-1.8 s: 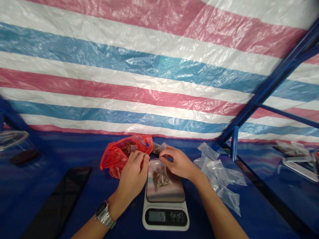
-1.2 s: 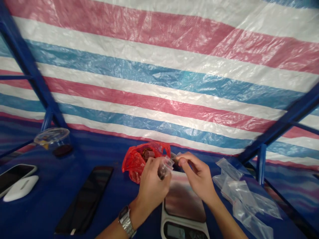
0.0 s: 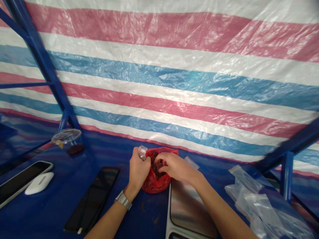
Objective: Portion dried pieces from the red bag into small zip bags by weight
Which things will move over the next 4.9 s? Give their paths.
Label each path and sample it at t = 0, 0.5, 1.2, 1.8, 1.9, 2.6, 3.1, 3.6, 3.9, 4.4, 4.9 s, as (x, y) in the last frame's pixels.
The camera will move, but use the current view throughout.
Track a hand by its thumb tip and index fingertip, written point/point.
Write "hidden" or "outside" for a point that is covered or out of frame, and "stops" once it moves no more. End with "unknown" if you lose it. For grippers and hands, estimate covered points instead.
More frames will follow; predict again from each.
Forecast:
small clear zip bag: (142, 153) (153, 157) (145, 154) (140, 152) (140, 151) (151, 158) (140, 152) (172, 173) (187, 201) (190, 199) (190, 199)
small clear scoop cup: (159, 165) (164, 149) (163, 148) (158, 163) (158, 163) (156, 151) (157, 156) hidden hidden hidden hidden
red plastic bag of dried pieces: (157, 173) (160, 173) (160, 173) (155, 175) (155, 173) (148, 165) stops
left hand: (146, 157)/(145, 154) (154, 156)/(156, 152) (150, 153)/(149, 151) (147, 152)/(145, 148) (147, 151)/(144, 148) (156, 156)/(155, 155) (146, 151)/(142, 148) (175, 178)/(172, 158) (170, 168)/(175, 169) (171, 171)/(173, 175) (170, 175)/(173, 176)
right hand: (161, 170)/(155, 167) (168, 152)/(161, 145) (164, 152)/(156, 146) (160, 166)/(151, 162) (159, 168)/(152, 164) (160, 156)/(149, 150) (158, 158)/(154, 150) (181, 168)/(176, 167) (191, 181)/(186, 183) (201, 166)/(195, 166) (201, 165)/(195, 164)

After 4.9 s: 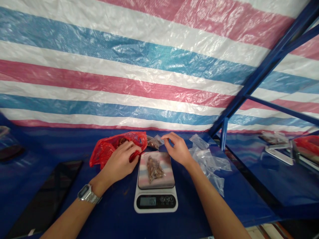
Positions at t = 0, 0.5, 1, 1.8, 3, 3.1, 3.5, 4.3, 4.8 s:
small clear zip bag: (155, 169) (155, 169) (155, 169) (132, 144) (132, 144) (134, 143) (148, 152) (153, 158) (151, 164)
left hand: (137, 154)/(141, 154) (137, 149)/(138, 150) (144, 157)/(144, 159) (138, 148)/(139, 147) (137, 149)/(134, 141) (138, 150)/(134, 140) (146, 156)/(146, 151) (147, 154)/(147, 160) (139, 149)/(139, 157)
right hand: (165, 140)/(160, 140) (162, 148)/(156, 150) (159, 150)/(157, 153) (137, 136)/(133, 134) (136, 140)/(134, 142) (138, 141)/(139, 142) (149, 142)/(152, 144) (159, 152)/(161, 157) (163, 145)/(161, 143)

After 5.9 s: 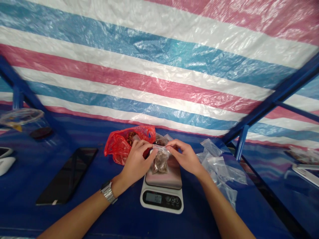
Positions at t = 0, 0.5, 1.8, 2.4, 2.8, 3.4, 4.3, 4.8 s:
small clear zip bag: (160, 161) (161, 159) (163, 160) (177, 140) stops
small clear zip bag: hidden hidden hidden hidden (205, 145) (162, 152) (107, 128) (117, 130)
left hand: (155, 150)/(156, 150) (155, 152)/(157, 153) (158, 154)/(160, 157) (149, 148)/(156, 147) (150, 149)/(156, 149) (162, 159)/(157, 139) (111, 124)/(109, 121) (123, 133)/(117, 132)
right hand: (166, 147)/(165, 149) (169, 145)/(170, 143) (163, 152)/(161, 143) (191, 136)/(188, 133) (208, 148)/(207, 141) (166, 156)/(164, 139) (152, 144)/(147, 143) (138, 143)/(135, 137)

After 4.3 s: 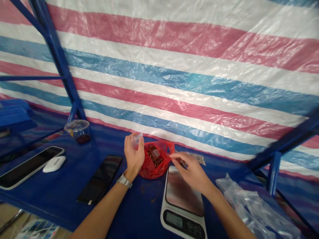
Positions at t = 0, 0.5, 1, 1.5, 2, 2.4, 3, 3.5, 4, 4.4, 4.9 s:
small clear zip bag: (136, 139) (140, 142) (143, 143) (141, 141) (149, 144) (152, 148) (144, 141) (146, 161) (135, 158) (136, 161) (157, 146)
small clear scoop cup: (155, 153) (156, 150) (158, 156) (155, 155) (162, 140) (158, 144) (160, 139) (156, 159) (151, 157) (150, 154) (164, 139)
red plastic bag of dried pieces: (155, 159) (150, 160) (152, 160) (151, 159) (153, 160) (153, 160) (153, 160) (147, 155) (146, 154) (151, 153) (151, 153)
left hand: (140, 137)/(137, 134) (145, 145)/(140, 143) (146, 152)/(148, 145) (147, 147)/(146, 140) (150, 145)/(152, 137) (152, 149)/(154, 138) (147, 139)/(146, 140) (147, 163)/(142, 161) (143, 157)/(141, 154) (142, 158)/(141, 160) (154, 148)/(158, 146)
right hand: (173, 159)/(168, 157) (157, 156)/(154, 149) (159, 158)/(152, 153) (155, 160)/(150, 154) (163, 145)/(160, 139) (161, 146)/(151, 142) (162, 143)/(155, 137) (161, 159)/(150, 160) (152, 163)/(144, 160) (154, 159)/(148, 155) (165, 143)/(161, 138)

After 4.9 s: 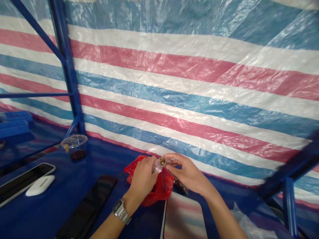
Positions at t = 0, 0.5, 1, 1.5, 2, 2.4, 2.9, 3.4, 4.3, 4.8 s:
small clear zip bag: (157, 166) (155, 170) (145, 161) (136, 184) (132, 174) (132, 177) (132, 177) (127, 177) (158, 174) (152, 169)
small clear scoop cup: (165, 161) (161, 165) (164, 157) (153, 183) (157, 178) (154, 180) (154, 181) (153, 178) (164, 168) (165, 158)
left hand: (154, 169)/(158, 166) (162, 169)/(161, 165) (151, 158)/(149, 158) (142, 183)/(135, 186) (139, 177)/(136, 174) (141, 178)/(139, 176) (142, 179)/(140, 176) (139, 174)/(132, 175) (165, 175)/(163, 171) (159, 168)/(157, 165)
right hand: (166, 165)/(161, 158) (165, 168)/(152, 164) (165, 161)/(159, 153) (157, 185)/(151, 183) (159, 183)/(155, 180) (156, 184)/(150, 179) (156, 187)/(147, 183) (157, 182)/(151, 180) (168, 173)/(156, 168) (167, 162)/(160, 155)

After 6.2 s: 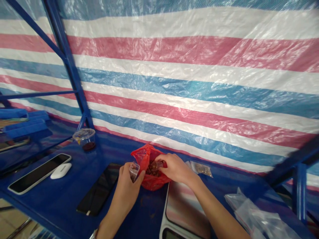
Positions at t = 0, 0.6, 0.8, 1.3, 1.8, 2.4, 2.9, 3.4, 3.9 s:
small clear zip bag: (134, 171) (160, 163) (175, 168) (185, 178) (190, 196) stops
small clear scoop cup: (158, 165) (165, 158) hidden hidden hidden hidden hidden hidden hidden
left hand: (142, 170)/(138, 167) (172, 168)/(165, 155) (186, 178)/(183, 167) (181, 176)/(184, 169) (174, 169)/(178, 170) (172, 168)/(175, 171) (174, 172)/(177, 175) stops
right hand: (162, 167)/(155, 164) (168, 162)/(161, 161) (180, 166)/(180, 166) (191, 170)/(192, 162) (190, 175)/(187, 169) (197, 169)/(192, 169) (190, 172)/(190, 179) (193, 169)/(192, 175) (190, 173)/(191, 177)

